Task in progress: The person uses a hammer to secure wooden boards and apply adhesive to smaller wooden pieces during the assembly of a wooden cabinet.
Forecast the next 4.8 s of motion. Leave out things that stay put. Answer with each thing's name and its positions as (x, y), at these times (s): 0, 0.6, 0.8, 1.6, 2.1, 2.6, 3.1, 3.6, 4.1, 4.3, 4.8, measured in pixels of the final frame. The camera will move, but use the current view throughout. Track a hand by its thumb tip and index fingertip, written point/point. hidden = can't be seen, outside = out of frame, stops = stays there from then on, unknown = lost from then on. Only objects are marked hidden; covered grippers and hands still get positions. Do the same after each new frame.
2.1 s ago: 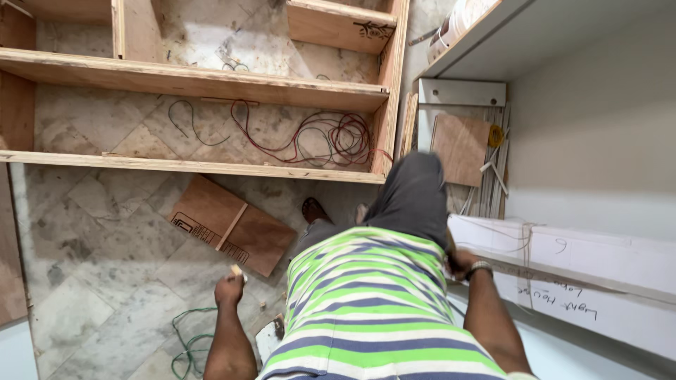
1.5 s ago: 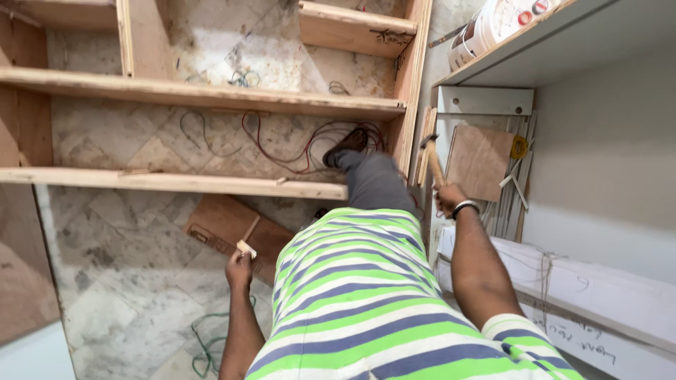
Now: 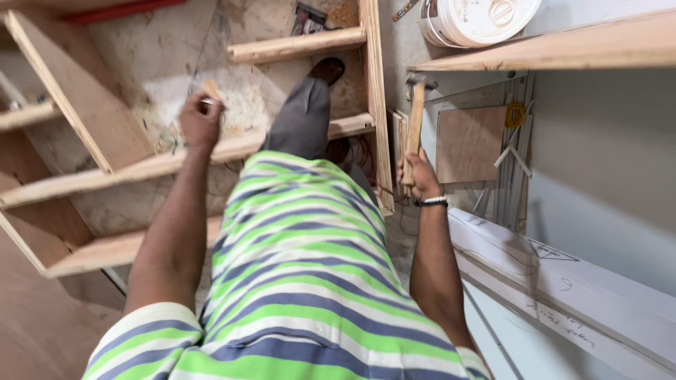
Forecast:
wooden-handled hammer: (415, 127) (433, 174) (404, 199) (417, 221) (507, 205) (509, 219) (503, 245) (485, 260) (516, 231) (501, 235) (577, 213)
small plywood block: (212, 92) (295, 173) (278, 202) (284, 212) (346, 185) (332, 191) (314, 199) (317, 192) (320, 185) (315, 178) (378, 191)
left hand: (220, 104)/(213, 100) (296, 178)/(294, 176) (282, 206)/(279, 204) (285, 216)/(283, 214) (345, 188)/(347, 188) (329, 193)/(330, 194) (309, 199)/(308, 194) (324, 201)/(318, 200) (323, 189)/(321, 189) (318, 181)/(317, 181) (377, 195)/(376, 193)
right hand: (408, 154)/(407, 151) (425, 190)/(426, 185) (410, 215)/(410, 204) (421, 237)/(422, 231) (512, 226)/(503, 228) (515, 234)/(506, 236) (508, 258)/(499, 260) (497, 267)/(492, 270) (516, 247)/(508, 249) (507, 248)/(499, 254) (585, 228)/(570, 231)

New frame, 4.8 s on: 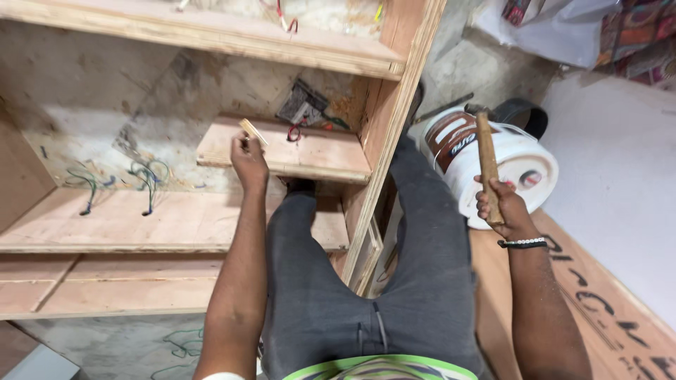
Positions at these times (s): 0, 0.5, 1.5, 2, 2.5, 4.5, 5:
wooden-handled hammer: (487, 161) (481, 47) outside outside hidden hidden hidden
small plywood block: (252, 131) (268, 143) outside outside hidden outside outside
left hand: (251, 138)/(250, 134) (269, 147)/(269, 145) outside outside outside outside outside
right hand: (493, 180)/(477, 180) (482, 67)/(471, 69) outside outside outside unknown

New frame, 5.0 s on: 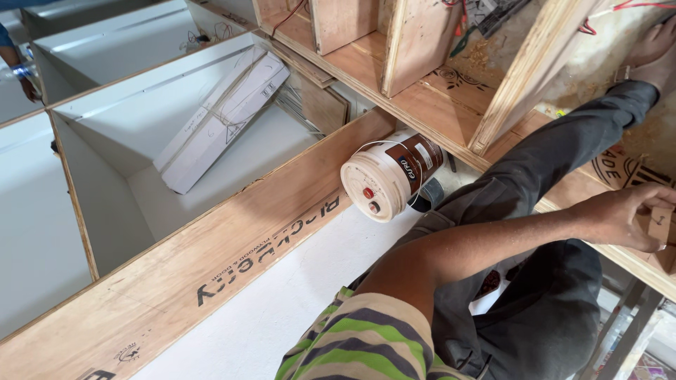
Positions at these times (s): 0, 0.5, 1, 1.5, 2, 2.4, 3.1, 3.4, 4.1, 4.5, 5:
small plywood block: (659, 222) outside (625, 225) (626, 219) (621, 220) (615, 221) stops
left hand: (664, 253)/outside outside (620, 242)/(643, 206) (615, 235)/(640, 197) (610, 235)/(634, 205) (602, 237)/(626, 204) (601, 238)/(620, 204) (600, 240)/(619, 199) (599, 242)/(616, 206) stops

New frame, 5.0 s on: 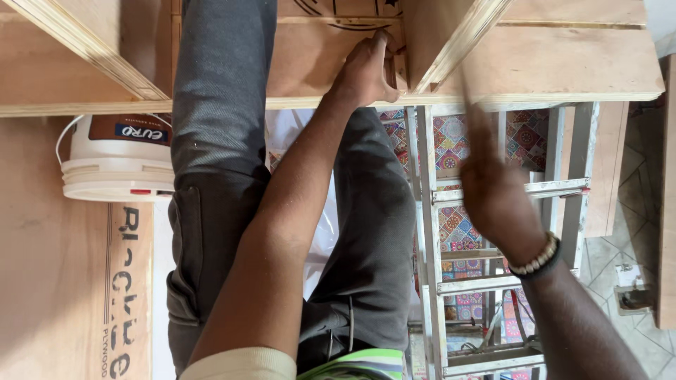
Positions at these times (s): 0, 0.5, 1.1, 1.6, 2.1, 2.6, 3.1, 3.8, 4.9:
wooden-handled hammer: (471, 95) (447, 109) (432, 119) (454, 87) (443, 126) (448, 109) (451, 181) (456, 151) (462, 158)
small plywood block: (397, 74) (395, 78) (395, 72) (393, 76) (395, 65) (400, 69) (421, 56) (407, 35) (399, 51)
left hand: (395, 99)/(386, 46) (395, 98)/(383, 42) (395, 96)/(380, 36) (395, 93)/(381, 33) (399, 86)/(381, 16) (399, 92)/(386, 28) (379, 95)/(380, 27) (420, 74)/(406, 22) (410, 98)/(410, 24)
right hand: (469, 159)/(500, 103) (464, 180)/(482, 121) (453, 176)/(471, 114) (458, 183)/(482, 124) (458, 186)/(479, 128) (456, 191)/(474, 137) (447, 241)/(447, 211) (431, 196)/(429, 177) (432, 206)/(433, 190)

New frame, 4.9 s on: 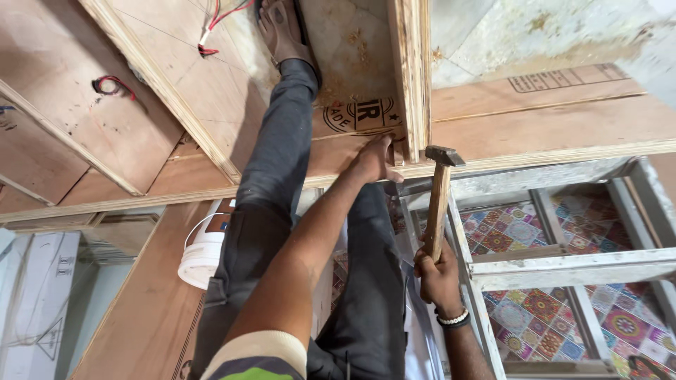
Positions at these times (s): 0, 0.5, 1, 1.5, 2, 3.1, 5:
wooden-handled hammer: (438, 209) (443, 176) (406, 165) (356, 149) (282, 66) (306, 99) (305, 101)
small plywood block: (396, 154) (382, 170) stops
left hand: (400, 179)/(390, 133) (304, 107)/(300, 102) (274, 130)/(293, 131) (224, 129)/(242, 127) (215, 92)/(196, 87) (195, 137)/(188, 135) (230, 106)/(226, 103)
right hand: (423, 253)/(422, 239) (422, 226)/(419, 211) (400, 218)/(394, 201) (362, 198)/(359, 186) (290, 111)/(300, 114) (313, 140)/(319, 140) (299, 122)/(304, 123)

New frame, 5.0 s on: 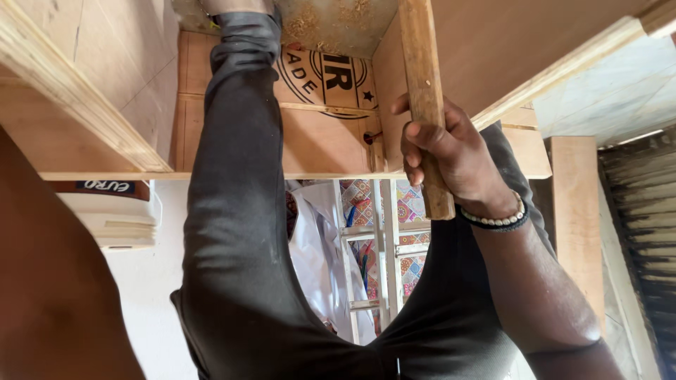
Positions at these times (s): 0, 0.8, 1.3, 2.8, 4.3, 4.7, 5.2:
wooden-handled hammer: (424, 84) (451, 228) (438, 206) (441, 202) (419, 205) (416, 209) (434, 196)
small plywood block: (376, 156) (376, 156) (381, 151) (376, 158) (379, 141) (377, 142) (374, 148)
left hand: outside (386, 142)/(386, 135) (378, 140)/(379, 140) (379, 176)/(367, 125) (378, 163)/(369, 122) (379, 166)/(366, 125) (375, 164)/(360, 127)
right hand: (410, 127)/(397, 116) (452, 275)/(443, 257) (445, 263)/(445, 227) (449, 269)/(445, 225) (430, 252)/(428, 235) (425, 259)/(422, 243) (433, 264)/(429, 245)

